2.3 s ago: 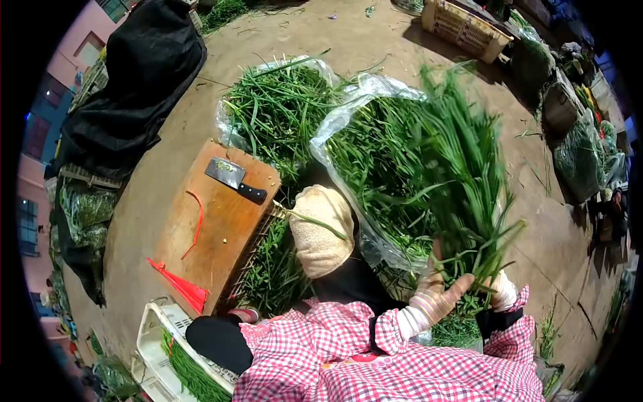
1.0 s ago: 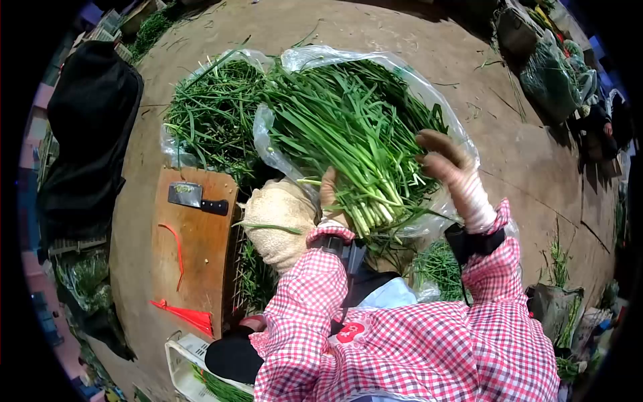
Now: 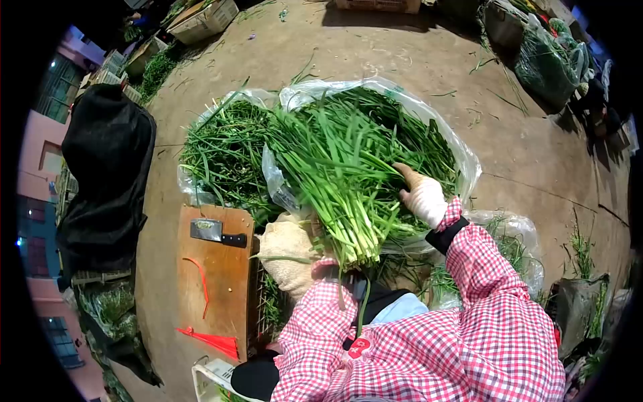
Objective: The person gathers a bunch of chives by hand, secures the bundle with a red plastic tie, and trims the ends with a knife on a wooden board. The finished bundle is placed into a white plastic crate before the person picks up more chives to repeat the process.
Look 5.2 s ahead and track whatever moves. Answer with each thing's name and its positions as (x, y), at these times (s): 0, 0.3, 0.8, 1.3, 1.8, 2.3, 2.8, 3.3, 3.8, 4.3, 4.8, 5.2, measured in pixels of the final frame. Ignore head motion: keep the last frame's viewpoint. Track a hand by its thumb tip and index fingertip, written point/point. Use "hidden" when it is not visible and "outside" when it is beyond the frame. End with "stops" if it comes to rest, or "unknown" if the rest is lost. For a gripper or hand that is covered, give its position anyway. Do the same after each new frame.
bunch of green chives: (334, 186) (321, 189) (326, 179) (359, 185) (374, 170) (355, 190) (363, 214) (354, 180) (107, 291) (133, 282) (162, 270) (161, 272)
left hand: (328, 211)/(347, 203) (322, 215)/(342, 210) (325, 199)/(340, 197) (364, 214)/(375, 208) (384, 214)/(379, 204) (355, 207)/(368, 202) (307, 241)/(338, 219) (374, 191)/(364, 188) (121, 309)/(106, 282) (164, 290)/(151, 277) (177, 275)/(161, 269) (173, 286)/(167, 275)
right hand: (403, 191)/(399, 163) (425, 199)/(421, 178) (439, 192)/(442, 153) (387, 166)/(366, 182) (398, 195)/(386, 177) (382, 205)/(377, 192) (377, 196)/(368, 201) (367, 228)/(357, 206) (140, 316)/(118, 283) (156, 300)/(143, 279) (187, 276)/(182, 265) (181, 286)/(174, 272)

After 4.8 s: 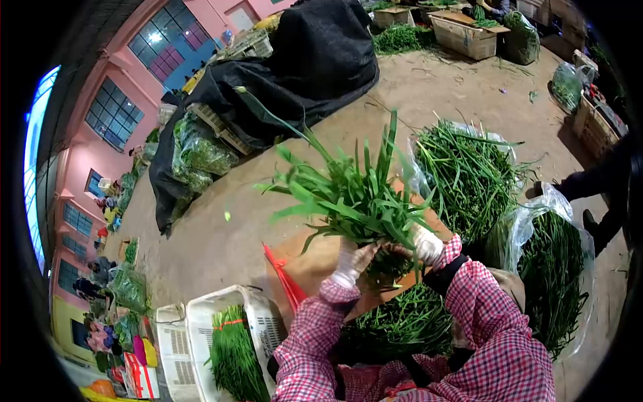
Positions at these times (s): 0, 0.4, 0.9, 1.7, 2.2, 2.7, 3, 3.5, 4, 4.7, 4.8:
bunch of green chives: (367, 216) (381, 224) (343, 303) (275, 360) (250, 361) outside outside outside (273, 331) (261, 331) (257, 339)
left hand: (377, 236)/(373, 217) (387, 250)/(389, 234) (384, 316)/(375, 292) (200, 361)/(205, 351) (175, 361)/(179, 355) outside outside (162, 374)/(175, 379) (203, 355)/(203, 339) (202, 362)/(201, 343) (202, 363)/(201, 343)
right hand: (390, 248)/(388, 231) (387, 255)/(383, 233) (364, 310)/(364, 299) (421, 351)/(407, 336) (433, 343)/(429, 300) (412, 358)/(402, 350) (392, 390)/(364, 350) (365, 390)/(350, 390) (423, 372)/(428, 375) (337, 352)/(336, 316) (333, 374)/(331, 351)

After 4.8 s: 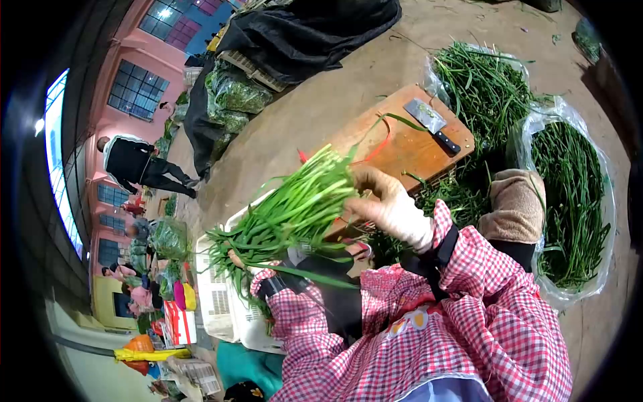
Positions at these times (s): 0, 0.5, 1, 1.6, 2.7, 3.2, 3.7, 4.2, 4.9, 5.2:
bunch of green chives: (286, 216) (285, 217) (293, 214) (280, 216) (278, 232) (285, 241) (281, 252) (290, 267) (241, 238) (272, 207)
left hand: (231, 242)/(233, 222) (226, 234)/(229, 203) (223, 198)/(242, 170) (210, 205)/(222, 208) (194, 243)/(198, 231) (194, 238)/(201, 234) (188, 252)/(190, 250) (201, 291)/(207, 294) (196, 211)/(202, 194) (195, 201)/(204, 190)
right hand: (348, 205)/(349, 189) (440, 231)/(436, 227) (390, 230)/(385, 213) (386, 213)/(383, 200) (413, 255)/(409, 255) (385, 215)/(386, 212) (423, 233)/(424, 232) (387, 216)/(375, 215) (363, 236)/(351, 230) (411, 221)/(399, 215)

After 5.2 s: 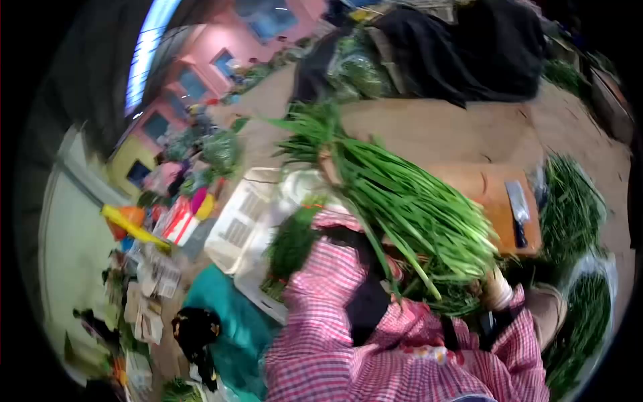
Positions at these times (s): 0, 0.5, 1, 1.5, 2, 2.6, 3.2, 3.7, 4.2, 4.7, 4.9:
bunch of green chives: (392, 196) (394, 188) (383, 192) (390, 193) (392, 188) (390, 190) (400, 188) (401, 191) (383, 200) (396, 201) (391, 210)
left hand: (323, 142)/(342, 139) (332, 159)/(351, 153) (329, 162)/(341, 160) (349, 150)/(361, 149) (337, 151)/(351, 152) (331, 162)/(347, 162) (329, 165)/(347, 163) (363, 177)/(339, 166) (359, 180)/(333, 165) stops
right hand: (472, 276)/(466, 265) (487, 258)/(486, 236) (495, 271)/(488, 267) (448, 257)/(448, 246) (450, 262)/(457, 239) (465, 307)/(466, 291) (438, 285)/(433, 284) (472, 238)/(470, 223) (495, 274)/(498, 258) (457, 240)/(454, 232) (451, 257)/(445, 253)

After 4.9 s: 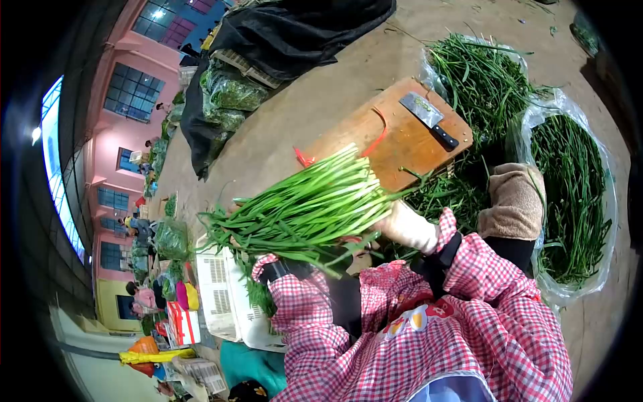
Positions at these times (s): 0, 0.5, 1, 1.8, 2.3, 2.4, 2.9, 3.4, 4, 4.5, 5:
bunch of green chives: (299, 209) (283, 214) (290, 212) (286, 219) (297, 209) (297, 210) (290, 218) (287, 222) (287, 227) (287, 233) (286, 235)
left hand: (256, 201)/(223, 208) (238, 214)/(216, 217) (236, 205)/(220, 210) (241, 210)/(225, 213) (240, 199)/(235, 204) (239, 202)/(234, 206) (242, 212)/(226, 213) (226, 218)/(222, 224) (215, 222)/(207, 229) (208, 228)/(207, 230) (207, 229)/(207, 229)
right hand: (360, 225)/(354, 224) (418, 238)/(404, 212) (349, 257)/(339, 237) (387, 253)/(371, 213) (383, 217)/(382, 206) (385, 225)/(384, 217) (430, 233)/(421, 210) (405, 233)/(403, 233) (412, 211)/(412, 204) (383, 222)/(362, 217) (428, 245)/(423, 247)

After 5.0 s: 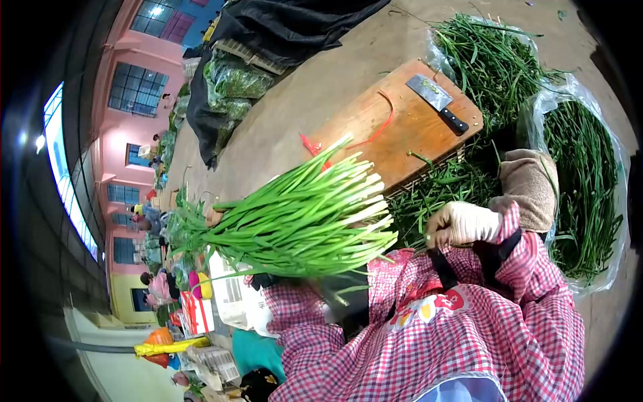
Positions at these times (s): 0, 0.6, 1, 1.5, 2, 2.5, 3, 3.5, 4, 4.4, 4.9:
bunch of green chives: (286, 226) (283, 218) (282, 229) (281, 232) (290, 233) (287, 241) (290, 241) (271, 238) (254, 218) (280, 181) (322, 98)
left hand: (207, 224)/(206, 224) (217, 215)/(216, 210) (210, 227)/(212, 225) (209, 227)/(211, 227) (209, 237)/(212, 231) (204, 240)/(208, 241) (204, 244)/(207, 243) (214, 229)/(219, 235) (220, 208)/(231, 201) (246, 150)/(261, 134) (335, 89)/(338, 85)
right hand: (435, 236)/(430, 237) (369, 229)/(361, 221) (452, 223)/(450, 209) (370, 225)/(370, 211) (441, 249)/(437, 239) (389, 225)/(382, 219) (429, 222)/(424, 217) (395, 207)/(381, 207) (448, 202)/(446, 190) (421, 221)/(413, 155) (337, 169)/(343, 127)

